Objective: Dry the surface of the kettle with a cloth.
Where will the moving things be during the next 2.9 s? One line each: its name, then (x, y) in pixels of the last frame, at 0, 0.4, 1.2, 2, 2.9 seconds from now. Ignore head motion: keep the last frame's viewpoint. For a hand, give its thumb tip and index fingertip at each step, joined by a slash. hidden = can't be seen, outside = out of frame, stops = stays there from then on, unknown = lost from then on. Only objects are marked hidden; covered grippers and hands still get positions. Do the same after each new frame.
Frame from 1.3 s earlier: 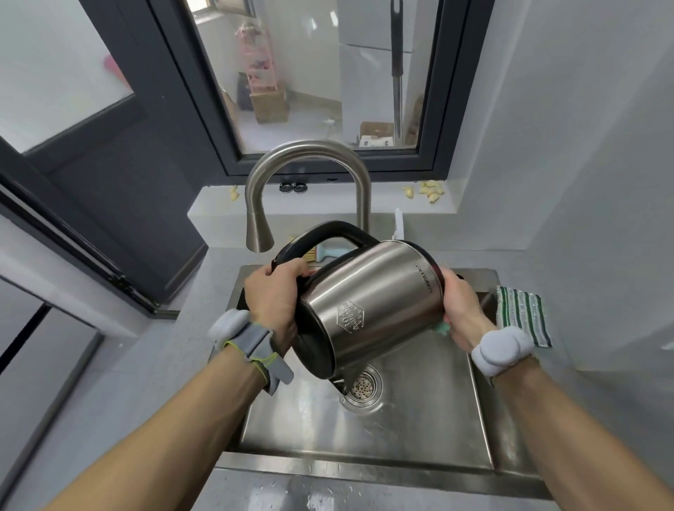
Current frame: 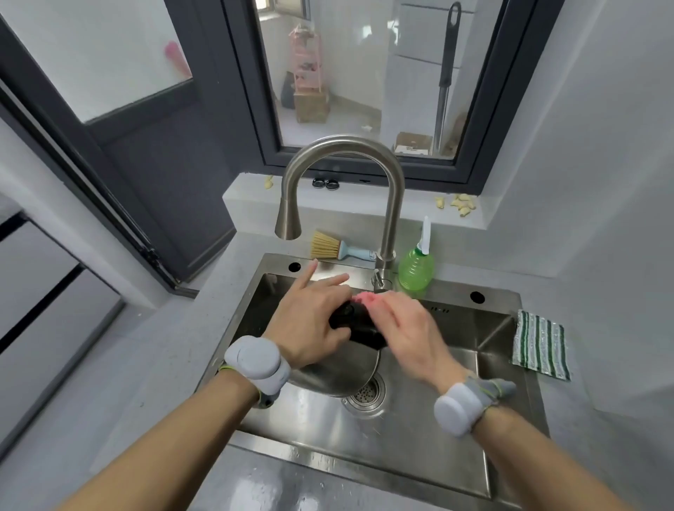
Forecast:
stainless steel electric kettle: (342, 353) (319, 362) (242, 238) (256, 235) (256, 235)
pink and green cloth: (364, 299) (327, 318) (267, 294) (300, 302) (505, 371)
left hand: (344, 326)/(343, 314) (304, 304)/(293, 299) (219, 252)/(212, 246) (247, 265)/(246, 266) (487, 353)/(510, 371)
right hand: (370, 301)/(363, 301) (312, 330)/(326, 324) (263, 288)/(272, 297) (310, 277)/(306, 287) (493, 378)/(477, 376)

